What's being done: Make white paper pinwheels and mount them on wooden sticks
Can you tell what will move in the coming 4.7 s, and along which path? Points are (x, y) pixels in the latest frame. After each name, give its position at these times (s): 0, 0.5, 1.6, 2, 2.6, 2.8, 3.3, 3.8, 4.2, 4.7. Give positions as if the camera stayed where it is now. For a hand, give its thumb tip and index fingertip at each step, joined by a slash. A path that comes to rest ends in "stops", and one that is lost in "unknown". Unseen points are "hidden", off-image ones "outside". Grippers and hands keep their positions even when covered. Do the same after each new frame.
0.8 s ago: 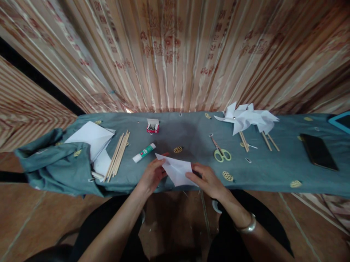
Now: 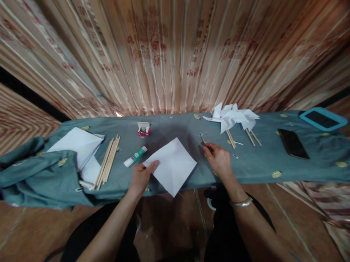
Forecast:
creased white paper square: (172, 166) (161, 151) (154, 142) (155, 142) (156, 143) (156, 143) (155, 143) (158, 144) (162, 147) (162, 147)
scissors with pale green handles: (207, 147) hidden (175, 177) (176, 179) (175, 179) (175, 179) (175, 177) stops
left hand: (161, 162)/(159, 162) (152, 155)/(149, 153) (144, 150)/(142, 148) (144, 151)/(142, 149) (144, 151)/(143, 150) (144, 151)/(143, 150) (144, 151)/(143, 150) (147, 153)/(146, 151) (150, 155)/(149, 153) (151, 155)/(150, 153)

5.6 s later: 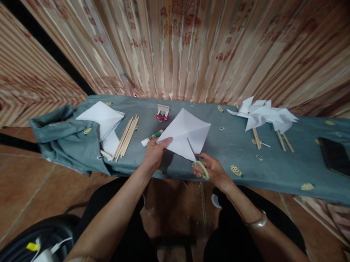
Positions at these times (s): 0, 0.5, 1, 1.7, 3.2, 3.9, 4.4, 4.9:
creased white paper square: (186, 133) (185, 133) (185, 134) (186, 143) (188, 130) (174, 121) stops
scissors with pale green handles: (196, 160) (195, 159) (196, 160) (237, 144) (209, 141) (187, 164) stops
left hand: (174, 138)/(170, 137) (174, 138)/(170, 137) (174, 138)/(171, 136) (172, 143)/(170, 140) (192, 143)/(186, 137) (179, 133)/(175, 127) stops
right hand: (192, 167)/(191, 156) (190, 167)/(192, 157) (191, 167)/(192, 157) (223, 151)/(224, 144) (197, 147)/(200, 142) (181, 169)/(180, 171) stops

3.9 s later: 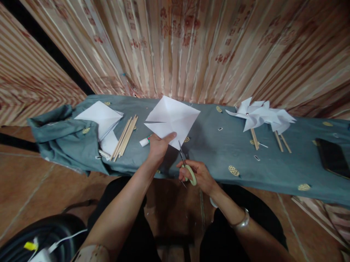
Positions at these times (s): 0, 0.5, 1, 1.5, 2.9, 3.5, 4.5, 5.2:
creased white paper square: (172, 121) (174, 121) (174, 121) (172, 121) (175, 127) (177, 128) (181, 130) (180, 131)
left hand: (177, 133)/(173, 127) (178, 134)/(173, 126) (178, 134)/(174, 127) (178, 134)/(173, 126) (177, 137)/(173, 130) (179, 140)/(175, 132) (181, 143)/(177, 138) (181, 143)/(178, 138)
right hand: (178, 170)/(178, 171) (177, 168)/(178, 170) (177, 169)/(178, 171) (175, 171)/(178, 168) (179, 171)/(180, 166) (179, 170)/(181, 165) (179, 167)/(182, 165) (179, 166)/(183, 166)

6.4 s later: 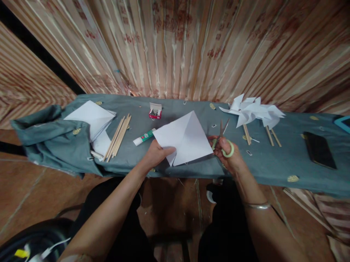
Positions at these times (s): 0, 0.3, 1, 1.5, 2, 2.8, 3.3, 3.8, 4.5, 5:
creased white paper square: (183, 139) (187, 144) (180, 131) (165, 121) (170, 122) (170, 123) (171, 124) (171, 124) (173, 126) (176, 128)
scissors with pale green handles: (222, 138) (211, 143) (202, 141) (189, 162) (188, 163) (186, 163) (186, 162) stops
left hand: (176, 149)/(174, 142) (177, 148)/(177, 147) (176, 135)/(172, 130) (159, 125)/(157, 122) (164, 128)/(162, 123) (163, 129)/(161, 123) (165, 129)/(163, 124) (165, 129)/(163, 124) (168, 131)/(166, 126) (170, 133)/(167, 127)
right hand: (216, 140)/(210, 140) (200, 150)/(201, 146) (191, 144)/(192, 144) (184, 168)/(182, 169) (181, 169)/(180, 171) (180, 171)/(180, 169) (180, 170)/(180, 168) (179, 170)/(181, 167) (179, 168)/(181, 166) (180, 166)/(180, 165)

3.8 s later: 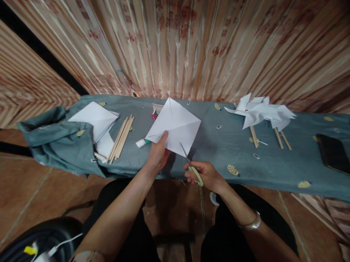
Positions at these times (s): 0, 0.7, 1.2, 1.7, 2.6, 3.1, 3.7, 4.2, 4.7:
creased white paper square: (174, 126) (177, 128) (179, 130) (182, 132) (183, 133) (183, 133) (179, 131) (179, 139) (185, 150)
scissors with pale green handles: (190, 164) (190, 164) (191, 163) (192, 162) (192, 162) (192, 161) (191, 164) (231, 145) (210, 148)
left hand: (169, 132)/(166, 126) (171, 134)/(169, 128) (174, 136)/(170, 129) (176, 137)/(172, 130) (177, 137)/(175, 133) (177, 137)/(175, 132) (172, 135)/(170, 129) (172, 140)/(172, 134) (178, 144)/(179, 143)
right hand: (183, 174)/(184, 171) (183, 172)/(184, 170) (184, 170)/(184, 168) (183, 169)/(186, 168) (184, 168)/(186, 168) (184, 168)/(186, 169) (184, 172)/(186, 172) (218, 149)/(217, 147) (202, 154)/(205, 147)

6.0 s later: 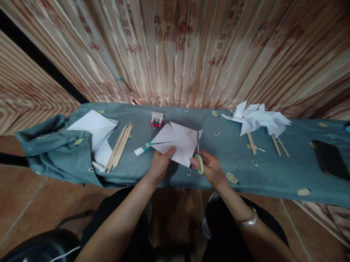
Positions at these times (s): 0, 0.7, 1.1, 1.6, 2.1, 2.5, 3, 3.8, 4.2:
creased white paper square: (178, 142) (180, 128) (181, 129) (180, 128) (182, 131) (182, 131) (184, 133) (184, 134) (186, 135)
scissors with pale green handles: (199, 154) (196, 168) (198, 167) (197, 167) (196, 166) stops
left hand: (178, 146)/(174, 142) (179, 135)/(176, 131) (181, 136)/(178, 132) (180, 136)/(176, 132) (180, 137)/(178, 134) (182, 138)/(179, 135) (183, 140)/(179, 134) (183, 143)/(180, 136) (184, 145)/(180, 138)
right hand: (188, 161)/(192, 158) (192, 173)/(188, 174) (192, 171)/(189, 172) (192, 173)/(189, 173) stops

